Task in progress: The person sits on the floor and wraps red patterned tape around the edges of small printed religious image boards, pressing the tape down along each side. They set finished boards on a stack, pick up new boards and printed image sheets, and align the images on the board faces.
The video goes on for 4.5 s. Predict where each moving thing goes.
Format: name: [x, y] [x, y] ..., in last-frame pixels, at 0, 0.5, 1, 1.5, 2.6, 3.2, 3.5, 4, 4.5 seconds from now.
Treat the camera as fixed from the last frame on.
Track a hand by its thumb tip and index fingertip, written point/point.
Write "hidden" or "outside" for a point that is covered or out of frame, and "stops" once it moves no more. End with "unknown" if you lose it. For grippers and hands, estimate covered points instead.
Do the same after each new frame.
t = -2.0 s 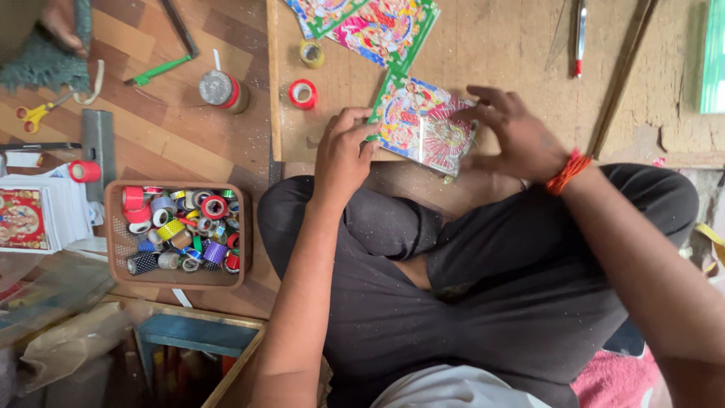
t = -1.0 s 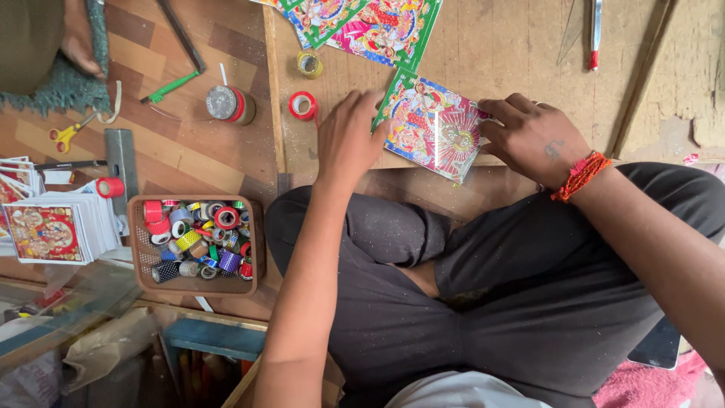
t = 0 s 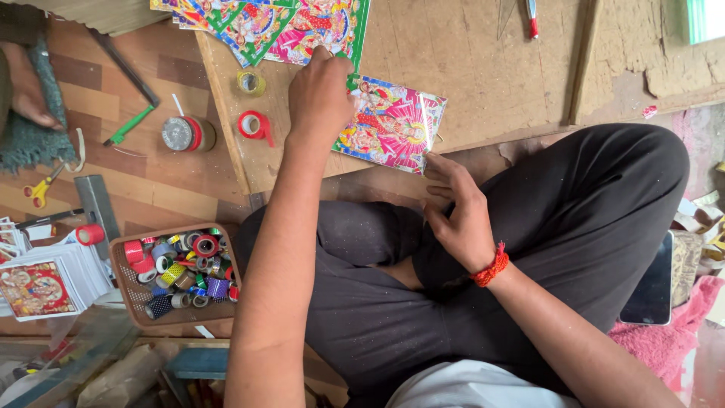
glass-covered religious picture board: [391, 125] [386, 147] [390, 133] [393, 131] [388, 136] stops
left hand: [348, 96]/[348, 70] [341, 122]/[336, 107] [344, 115]/[332, 104] [336, 107]/[334, 102] [341, 99]/[342, 93] [331, 73]/[326, 98] [343, 85]/[330, 104] [351, 101]/[336, 91] [349, 99]/[339, 87]
right hand: [426, 204]/[429, 155] [434, 188]/[431, 160] [443, 165]/[438, 139] [443, 166]/[441, 146] [418, 215]/[415, 202] [446, 135]/[444, 126] [431, 166]/[442, 136] [415, 191]/[411, 157] [420, 188]/[413, 163]

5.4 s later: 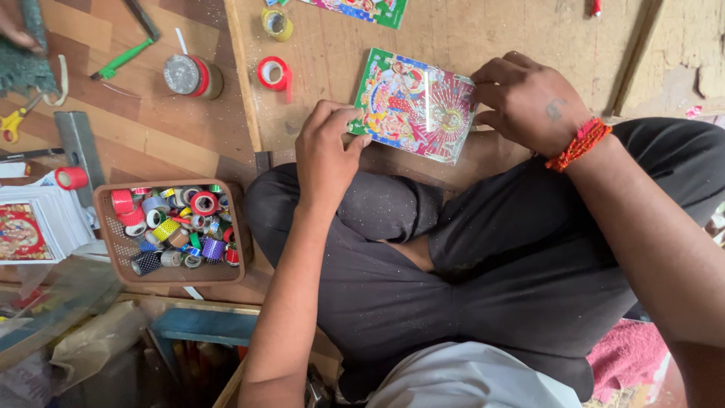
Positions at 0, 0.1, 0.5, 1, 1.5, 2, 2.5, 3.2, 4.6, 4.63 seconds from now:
glass-covered religious picture board: [415, 107] [414, 107] [415, 91] [415, 78] stops
red dotted tape roll: [273, 73] [273, 73] [273, 73] [273, 73] [273, 73] [418, 145] [446, 166] [454, 173] [460, 169] [460, 170]
left hand: [367, 140]/[358, 113] [367, 136]/[358, 111] [364, 116]/[352, 95] [364, 102]/[344, 89] [314, 88]/[295, 81] [424, 164]/[419, 128] [415, 150]/[407, 152] [336, 90]/[327, 101] [343, 89]/[331, 100] [343, 89]/[331, 100]
right hand: [481, 117]/[473, 98] [481, 118]/[474, 101] [479, 114]/[474, 97] [478, 109]/[477, 87] [488, 109]/[476, 76] [448, 165]/[441, 141] [451, 179]/[456, 165] [451, 189]/[451, 164] [462, 187]/[445, 153] [462, 187]/[445, 153]

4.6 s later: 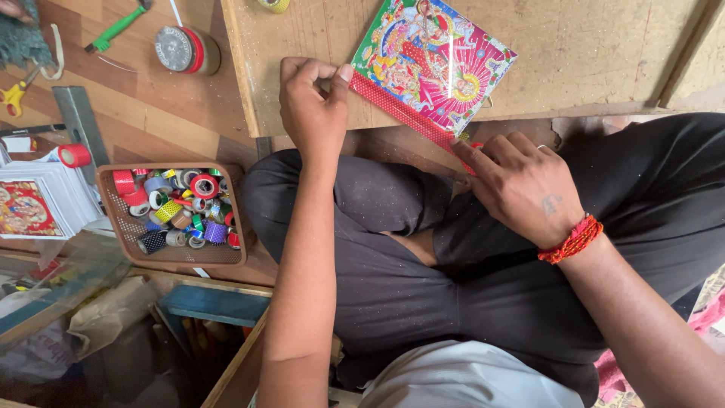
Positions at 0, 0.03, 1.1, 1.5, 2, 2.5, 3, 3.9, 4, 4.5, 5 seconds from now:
glass-covered religious picture board: [432, 66] [432, 66] [432, 66] [426, 57] [422, 63] [427, 65] [429, 64] [431, 101] stops
red dotted tape roll: [473, 160] [474, 160] [445, 144] [449, 142] [449, 142] [449, 142] [456, 143] hidden hidden hidden [463, 150]
left hand: [347, 66]/[335, 78] [347, 66]/[335, 78] [351, 66]/[336, 78] [351, 63]/[338, 74] [390, 79]/[323, 32] [397, 76]/[334, 17] [374, 66]/[377, 31] [387, 139]/[378, 99] [387, 141]/[379, 104] [386, 141]/[380, 104] [370, 139]/[380, 105]
right hand: [474, 180]/[458, 142] [474, 180]/[458, 142] [467, 169]/[455, 140] [449, 122]/[445, 98] [456, 135]/[443, 99] [459, 134]/[443, 101] [458, 135]/[446, 103] [466, 147]/[449, 123] [469, 146]/[450, 123] [462, 145]/[454, 128] [465, 153]/[443, 114]

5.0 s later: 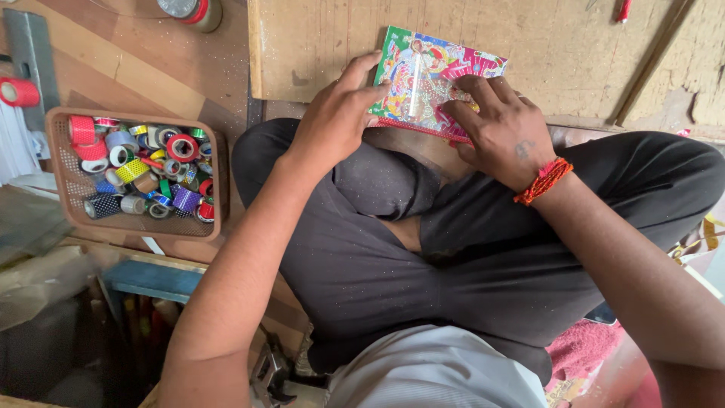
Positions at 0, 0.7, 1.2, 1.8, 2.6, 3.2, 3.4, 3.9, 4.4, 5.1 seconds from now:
glass-covered religious picture board: [436, 86] [436, 83] [440, 85] [472, 95] [530, 220] [550, 215] [569, 223] [561, 215] [533, 205] [516, 240]
red dotted tape roll: [457, 143] [463, 144] [468, 145] [551, 117] [452, 143] [445, 150] [446, 151] [437, 149] [428, 145] [412, 150]
left hand: [371, 121]/[387, 88] [357, 116]/[383, 98] [361, 112]/[390, 81] [393, 125]/[393, 80] [480, 172]/[454, 139] [504, 200]/[448, 108] [499, 194]/[450, 113] [498, 195]/[435, 108] [487, 192]/[422, 109] [464, 213]/[407, 109]
right hand: [459, 145]/[446, 105] [389, 125]/[369, 19] [391, 165]/[405, 139] [466, 122]/[475, 112] [526, 229]/[542, 211] [547, 224]/[582, 188] [513, 221]/[545, 192] [506, 206]/[506, 172] [577, 227]/[591, 216] [610, 303]/[610, 281]

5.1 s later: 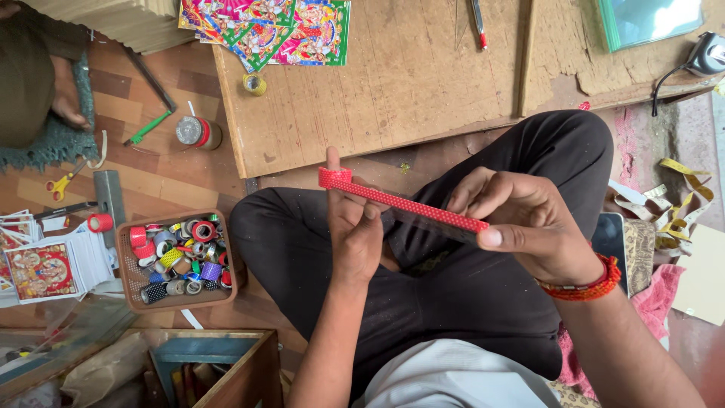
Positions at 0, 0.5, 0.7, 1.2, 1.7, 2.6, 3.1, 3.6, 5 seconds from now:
glass-covered religious picture board: [410, 215] [408, 213] [409, 214] [408, 209] [410, 193] [429, 190] [422, 190] [402, 182] [389, 187]
red dotted tape roll: [334, 178] [346, 181] [348, 183] [335, 184] [357, 157] [299, 157] [299, 159] [324, 148] [318, 148]
left hand: [376, 209]/[332, 154] [376, 212]/[347, 158] [374, 213]/[348, 156] [375, 212]/[334, 157] [428, 221]/[357, 125] [357, 161]/[302, 117] [355, 162]/[296, 120] [358, 143]/[309, 117] [371, 158]/[309, 117]
right hand: [484, 238]/[479, 222] [471, 234]/[484, 223] [475, 243]/[495, 232] [473, 221]/[559, 199] [423, 215]/[430, 196] [434, 209]/[451, 185] [431, 212]/[449, 184] [417, 182]/[424, 159] [395, 184]/[391, 121]

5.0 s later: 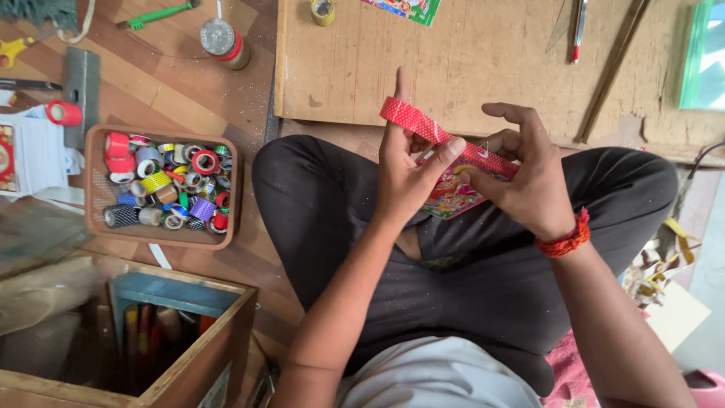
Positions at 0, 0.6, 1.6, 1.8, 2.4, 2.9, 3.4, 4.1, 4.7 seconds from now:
glass-covered religious picture board: [462, 178] [452, 181] [446, 190] [426, 179] [440, 177] [428, 178] [431, 178] [430, 180] [439, 182]
red dotted tape roll: [400, 112] [377, 130] [366, 157] [356, 154] [362, 141] [356, 139] [356, 141] stops
pointed clear glass shard: [557, 28] [557, 28] hidden hidden [520, 127] [480, 135] [497, 149] [504, 156] hidden
left hand: [460, 142]/[399, 74] [433, 138]/[374, 92] [423, 169]/[363, 122] [414, 167]/[360, 114] [416, 154]/[361, 106] [413, 151]/[356, 101] [413, 152]/[356, 103] stops
right hand: [464, 176]/[487, 109] [469, 189]/[456, 156] [554, 21]/outside [540, 42]/[535, 38] [479, 157]/[498, 146] [453, 157]/[478, 153] [465, 163]/[488, 162] [470, 172]/[488, 172] [494, 107]/[521, 69]

